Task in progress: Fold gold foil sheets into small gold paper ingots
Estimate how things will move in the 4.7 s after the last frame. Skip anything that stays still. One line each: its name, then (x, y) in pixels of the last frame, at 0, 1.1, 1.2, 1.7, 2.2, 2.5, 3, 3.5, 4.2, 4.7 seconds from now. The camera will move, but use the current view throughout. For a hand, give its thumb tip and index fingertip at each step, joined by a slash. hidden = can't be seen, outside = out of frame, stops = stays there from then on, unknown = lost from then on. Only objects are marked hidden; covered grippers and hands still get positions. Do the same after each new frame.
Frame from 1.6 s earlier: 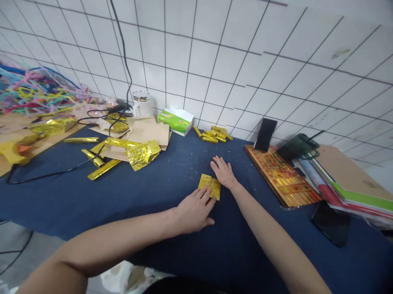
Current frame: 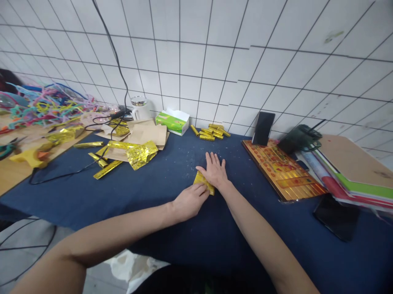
left hand: (205, 200)/(212, 196) (211, 216)/(212, 194) (210, 216)/(212, 195) (210, 214)/(211, 195) (200, 194)/(204, 192) (195, 182)/(197, 185) (195, 184)/(202, 178) (195, 185)/(201, 182) (196, 187)/(204, 176) (196, 186)/(205, 179)
right hand: (198, 167)/(208, 154) (209, 176)/(201, 167) (205, 180)/(198, 170) (214, 176)/(211, 168) (208, 190)/(202, 180) (207, 190)/(201, 181) (207, 191)/(200, 180) (206, 191)/(201, 183) (197, 208)/(196, 185) (197, 209)/(196, 186)

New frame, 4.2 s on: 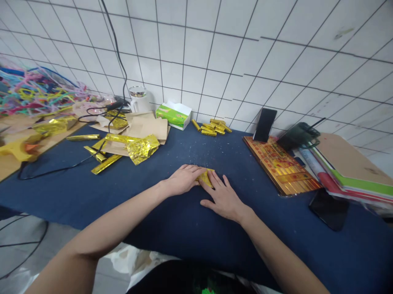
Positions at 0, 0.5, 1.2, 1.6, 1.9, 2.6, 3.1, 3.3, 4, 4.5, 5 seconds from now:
left hand: (199, 182)/(208, 171) (200, 181)/(209, 174) (196, 180)/(206, 174) (196, 179)/(205, 174) (199, 182)/(206, 174) (199, 182)/(207, 174) (202, 178)/(207, 177) (202, 177)/(206, 176) (200, 188)/(203, 182) (199, 184)/(198, 185) (200, 183)/(199, 183)
right hand: (201, 203)/(199, 180) (202, 204)/(199, 181) (209, 200)/(205, 177) (207, 211)/(204, 182) (202, 208)/(199, 185) (204, 187)/(201, 191) (200, 195)/(201, 192) (198, 201)/(200, 193) (204, 189)/(200, 191) (210, 184)/(204, 186) (208, 187)/(205, 188)

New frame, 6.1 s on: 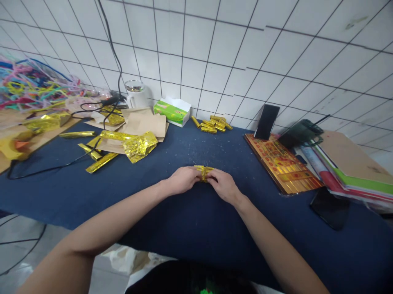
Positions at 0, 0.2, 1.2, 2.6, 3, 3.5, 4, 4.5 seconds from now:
right hand: (209, 178)/(205, 180) (209, 179)/(205, 181) (210, 179)/(206, 182) (211, 180)/(209, 182) (215, 180)/(212, 181) (215, 184)/(212, 185) (213, 183)/(209, 185) (215, 178)/(210, 179)

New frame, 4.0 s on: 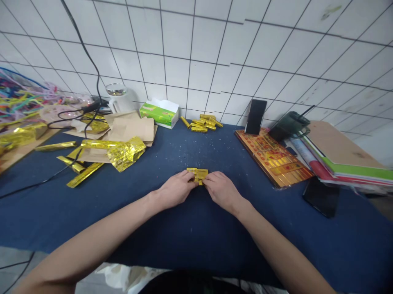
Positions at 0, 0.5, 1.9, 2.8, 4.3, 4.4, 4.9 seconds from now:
left hand: (193, 187)/(198, 187) (192, 181)/(198, 182) (190, 174)/(193, 177) (192, 173)/(193, 174) (195, 165)/(196, 162) (197, 163)/(194, 164) (196, 164)/(193, 164)
right hand: (206, 185)/(203, 187) (208, 179)/(203, 181) (206, 173)/(201, 173) (206, 172)/(204, 174) (209, 168)/(207, 172) (210, 169)/(207, 174) (204, 174)/(201, 169)

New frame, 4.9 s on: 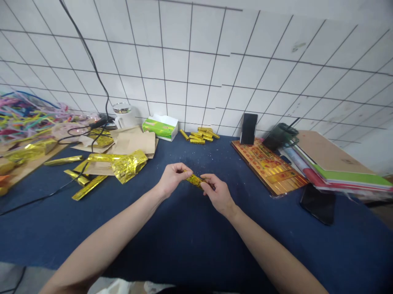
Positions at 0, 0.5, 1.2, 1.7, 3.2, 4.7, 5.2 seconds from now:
gold foil sheet: (195, 180) (197, 180) (199, 179) (197, 181) (198, 196) (191, 185) (193, 179)
left hand: (194, 174)/(191, 174) (195, 172)/(194, 176) (195, 175)/(194, 172) (194, 175)/(195, 170) (198, 180)/(196, 185) (189, 171)/(187, 176) (203, 182)/(197, 183)
right hand: (203, 183)/(200, 179) (204, 183)/(199, 184) (206, 183)/(201, 183) (204, 185)/(199, 184) (198, 186)/(196, 193) (194, 188)/(196, 201) (197, 186)/(198, 198)

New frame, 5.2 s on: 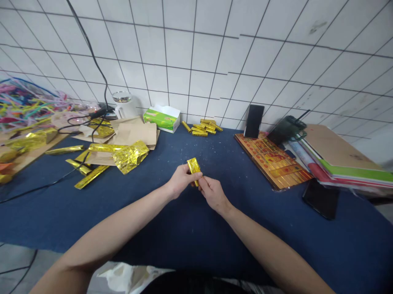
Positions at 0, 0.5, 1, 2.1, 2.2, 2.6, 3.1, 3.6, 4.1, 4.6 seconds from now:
gold foil sheet: (195, 171) (193, 174) (205, 175) (206, 174) (206, 174) (204, 174) (200, 175) (200, 186) (201, 185) (200, 188)
left hand: (205, 175)/(199, 176) (198, 170)/(194, 172) (204, 179)/(198, 179) (204, 176)/(200, 178) (204, 176)/(199, 178) (200, 169)/(196, 175) (197, 168)/(194, 173) (198, 175)/(197, 182) stops
right hand: (199, 178)/(199, 190) (198, 180)/(201, 192) (213, 165)/(213, 172) (212, 166)/(214, 180) (212, 166)/(214, 181) (212, 167)/(217, 181) (207, 172)/(212, 183) (199, 179)/(203, 189) (201, 176)/(201, 185) (197, 179)/(203, 190)

